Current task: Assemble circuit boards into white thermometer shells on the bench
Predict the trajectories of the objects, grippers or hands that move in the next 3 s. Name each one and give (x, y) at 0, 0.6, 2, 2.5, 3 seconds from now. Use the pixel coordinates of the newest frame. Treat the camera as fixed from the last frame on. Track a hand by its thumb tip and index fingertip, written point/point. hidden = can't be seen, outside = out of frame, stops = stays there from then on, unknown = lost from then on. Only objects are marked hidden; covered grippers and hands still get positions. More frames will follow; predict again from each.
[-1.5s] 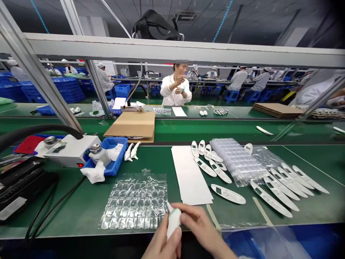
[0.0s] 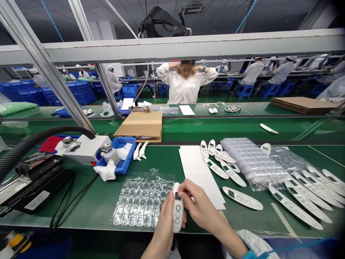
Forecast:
white thermometer body with green circuit board: (177, 209) (175, 209) (121, 130) stops
white thermometer front cover: (178, 211) (177, 211) (121, 128) stops
white thermometer body with green circuit board: (143, 150) (143, 150) (143, 150) (143, 150) (147, 159)
right hand: (182, 191)/(182, 199) (180, 191)/(180, 199) (126, 128)/(125, 129) (133, 130)/(132, 132) (150, 161)/(152, 161)

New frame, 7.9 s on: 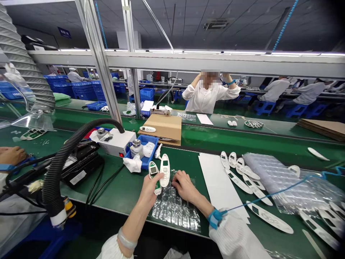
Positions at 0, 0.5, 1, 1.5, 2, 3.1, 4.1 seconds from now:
white thermometer body with green circuit board: (154, 176) (145, 193) (144, 193) (159, 194) (163, 204) (99, 247) outside
white thermometer front cover: (165, 170) (156, 186) (155, 185) (171, 191) (175, 204) (147, 220) (65, 253)
left hand: (166, 173)/(164, 171) (156, 189)/(155, 186) (157, 188)/(153, 184) (170, 192)/(167, 191) (174, 203)/(172, 202) (88, 231)/(110, 227) (36, 250)/(62, 246)
right hand: (175, 179)/(175, 183) (187, 211)/(181, 208) (186, 182)/(184, 187) (187, 179)/(186, 185) (180, 185)/(181, 192) (143, 217)/(141, 222) (62, 232)/(60, 250)

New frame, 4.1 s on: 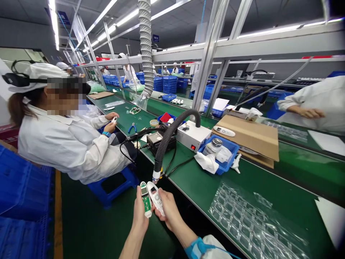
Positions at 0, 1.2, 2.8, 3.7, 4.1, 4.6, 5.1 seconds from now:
white thermometer body with green circuit board: (146, 199) (191, 233) outside outside outside outside outside
white thermometer front cover: (156, 199) outside outside outside outside outside outside
left hand: (142, 185)/(152, 192) (193, 216)/(199, 221) outside outside outside outside outside
right hand: (157, 184)/(152, 195) (240, 252)/(216, 244) outside outside outside outside outside

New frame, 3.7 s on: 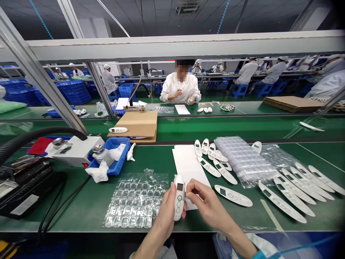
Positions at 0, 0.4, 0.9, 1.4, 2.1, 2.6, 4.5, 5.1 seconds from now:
white thermometer body with green circuit board: (178, 199) (171, 209) (171, 210) (170, 210) (165, 210) (153, 211) (117, 131) (117, 131)
white thermometer front cover: (180, 201) (173, 212) (173, 212) (172, 213) (167, 213) (157, 211) (117, 130) (117, 130)
white thermometer body with green circuit board: (131, 152) (131, 152) (131, 152) (131, 152) (131, 152) (131, 152) (133, 157) (142, 209)
left hand: (173, 182)/(185, 194) (165, 190)/(179, 205) (165, 191)/(179, 207) (163, 191)/(176, 207) (162, 198)/(172, 202) (152, 198)/(160, 197) (96, 196)/(105, 193) (134, 207)/(142, 200)
right hand: (188, 190)/(192, 199) (176, 191)/(176, 198) (175, 192)/(176, 199) (172, 192)/(174, 199) (165, 198)/(164, 189) (155, 196)/(151, 191) (139, 155)/(140, 157) (143, 195)/(146, 204)

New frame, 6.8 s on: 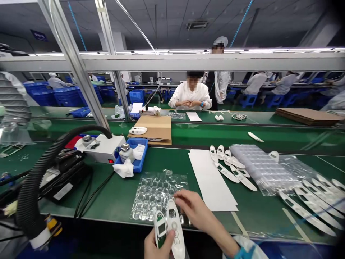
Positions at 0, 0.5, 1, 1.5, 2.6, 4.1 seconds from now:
white thermometer body with green circuit board: (159, 209) (161, 206) (169, 203) (169, 210) outside outside
white thermometer front cover: (215, 201) (172, 205) (184, 206) (184, 213) outside outside
right hand: (177, 198)/(173, 199) (187, 188)/(187, 192) (192, 187)/(194, 194) (183, 194)/(186, 200) (71, 237)/(70, 258) (119, 243)/outside

